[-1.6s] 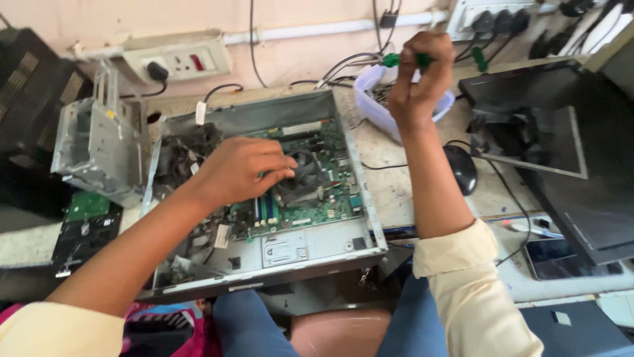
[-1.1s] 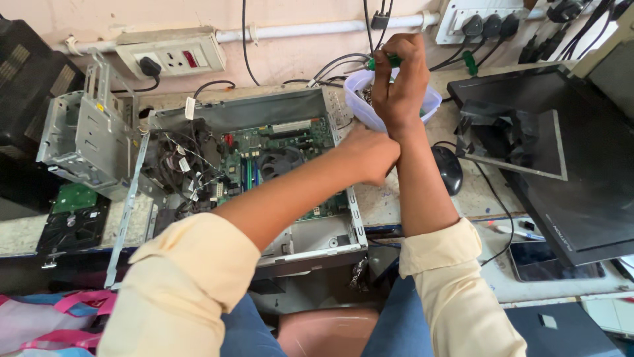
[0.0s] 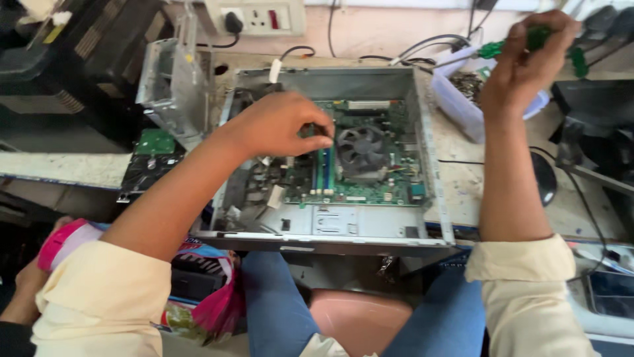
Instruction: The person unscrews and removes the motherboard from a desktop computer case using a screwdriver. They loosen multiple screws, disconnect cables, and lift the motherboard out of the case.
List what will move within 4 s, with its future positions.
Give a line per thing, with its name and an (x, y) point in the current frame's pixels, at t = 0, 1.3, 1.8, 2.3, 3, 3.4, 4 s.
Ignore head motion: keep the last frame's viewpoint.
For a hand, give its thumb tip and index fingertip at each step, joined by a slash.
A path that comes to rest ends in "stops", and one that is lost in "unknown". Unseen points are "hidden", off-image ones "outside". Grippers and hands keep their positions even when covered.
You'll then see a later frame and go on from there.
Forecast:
green-handled screwdriver: (492, 50) (269, 139) (267, 141) (261, 148) (272, 138) (274, 141) (278, 144)
left hand: (329, 146)/(328, 136) (284, 177)/(295, 163) (281, 182)/(290, 171) (280, 185)/(292, 173) (277, 186)/(289, 174) (277, 168)/(296, 157) (280, 182)/(290, 168)
right hand: (523, 26)/(531, 25) (252, 136)/(257, 120) (249, 143)/(256, 125) (249, 135)/(243, 138) (243, 162)/(266, 141) (258, 133)/(285, 168) (259, 104)/(276, 137)

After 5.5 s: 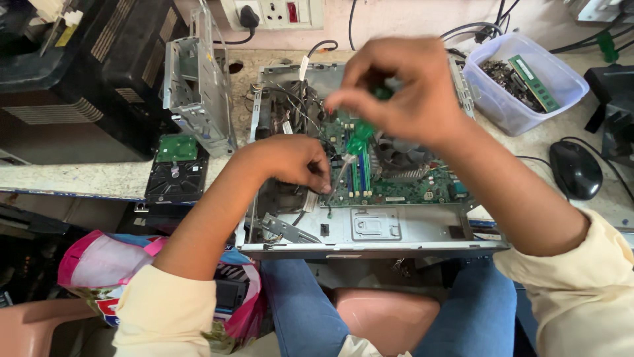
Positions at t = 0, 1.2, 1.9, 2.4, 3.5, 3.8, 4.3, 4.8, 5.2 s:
green-handled screwdriver: (359, 139) (551, 87) (541, 82) (538, 81) (344, 54) (334, 80) (337, 82) stops
left hand: (325, 194)/(323, 186) (330, 191)/(328, 183) (500, 165)/(506, 161) (513, 157)/(515, 152) (325, 145)/(318, 141) (322, 146)/(313, 136) (321, 140)/(329, 111) (323, 133)/(325, 114) (324, 133)/(324, 116)
right hand: (334, 99)/(356, 90) (603, 19)/(612, 30) outside (612, 32)/(627, 41) (320, 27)/(342, 21) (303, 73)/(327, 56) stops

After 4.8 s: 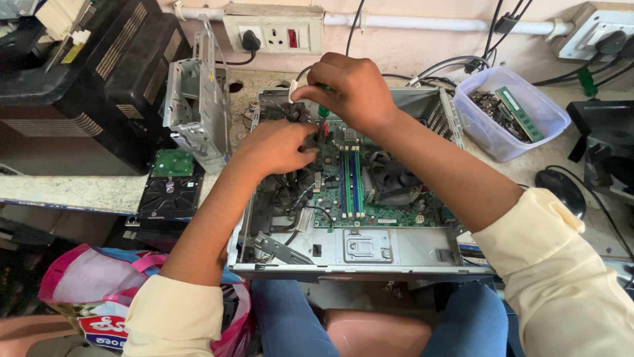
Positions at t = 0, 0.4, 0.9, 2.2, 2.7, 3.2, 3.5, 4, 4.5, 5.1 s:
green-handled screwdriver: (323, 111) (324, 112) hidden (322, 81) (321, 87) (320, 92) (319, 96) (324, 100) (329, 115) (323, 114)
left hand: (311, 156)/(314, 137) (312, 156)/(313, 139) (313, 145)/(309, 134) (321, 129)/(314, 126) (323, 136)/(312, 129) (322, 141)/(312, 124) (320, 141)/(316, 130) (307, 154)/(305, 145) stops
right hand: (295, 100)/(316, 86) (294, 98)/(317, 86) (300, 82)/(298, 82) (306, 84)/(319, 71) (310, 96)/(305, 80) (309, 100)/(307, 81) (306, 94)/(307, 77) (308, 96)/(312, 73) (315, 109)/(322, 79) (316, 133)/(308, 104)

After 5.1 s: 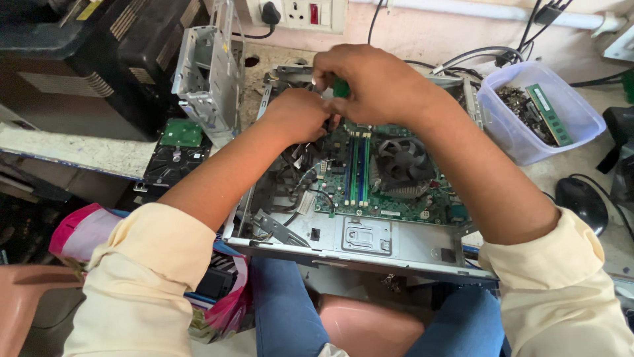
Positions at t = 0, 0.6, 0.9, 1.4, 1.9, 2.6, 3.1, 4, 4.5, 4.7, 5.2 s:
green-handled screwdriver: (340, 91) (424, 40) (587, 52) (584, 67) (589, 76) (601, 70) (586, 79) (587, 78) (593, 85) (585, 82) (580, 81)
left hand: (318, 134)/(320, 125) (321, 131)/(326, 125) (330, 128)/(332, 120) (394, 135)/(393, 125) (470, 165)/(491, 165) (431, 134)/(407, 140) (420, 151)/(403, 143) (437, 139)/(433, 123) (494, 181)/(512, 171) (498, 179)/(503, 169) (357, 115)/(360, 91)
right hand: (330, 111)/(326, 79) (444, 44)/(451, 30) (620, 48)/(629, 62) (600, 63)/(614, 77) (596, 68)/(615, 81) outside (622, 64)/outside (621, 62)/outside (617, 67)/outside (609, 64)/outside (624, 61)/outside

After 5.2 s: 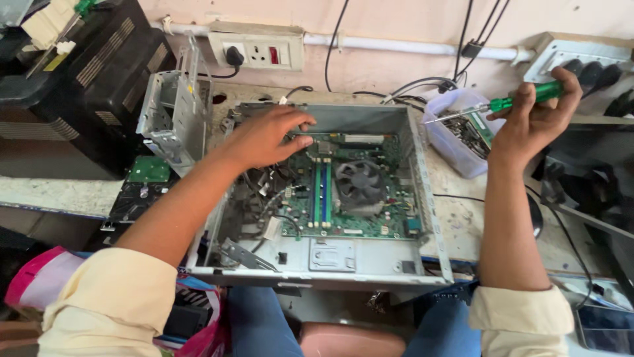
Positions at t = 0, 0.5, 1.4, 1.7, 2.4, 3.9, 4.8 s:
green-handled screwdriver: (498, 104) (456, 82) (337, 116) (337, 118) (337, 114) (327, 117) (334, 101)
left hand: (314, 143)/(315, 122) (308, 149)/(316, 129) (298, 170)/(330, 138) (299, 169)/(331, 139) (299, 170)/(330, 141) (304, 160)/(322, 132) (306, 158)/(321, 135)
right hand: (527, 86)/(548, 79) (478, 70)/(503, 46) (337, 103)/(343, 83) (332, 109)/(343, 84) (320, 100)/(353, 86) (336, 79)/(343, 98) (345, 54)/(345, 111)

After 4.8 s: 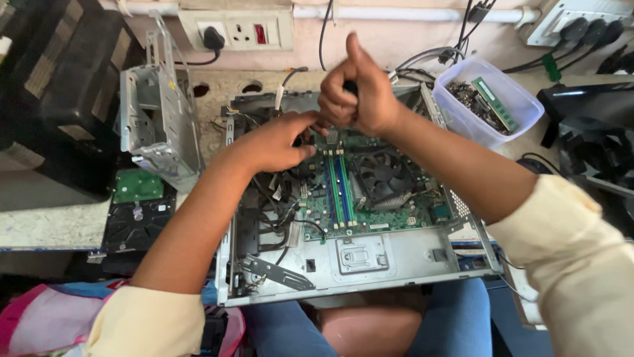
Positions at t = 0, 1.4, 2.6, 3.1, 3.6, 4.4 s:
green-handled screwdriver: (349, 91) (341, 110) (345, 115) (336, 112) (346, 107) (345, 100)
left hand: (312, 153)/(326, 126) (341, 136)/(340, 133) (341, 137)/(346, 135) (340, 136)/(335, 136) (331, 149)/(332, 143) (327, 146)/(331, 147)
right hand: (361, 35)/(359, 101) (331, 77)/(330, 76) (330, 90)/(323, 91) (332, 93)/(321, 82) (336, 90)/(322, 81) (331, 108)/(330, 82)

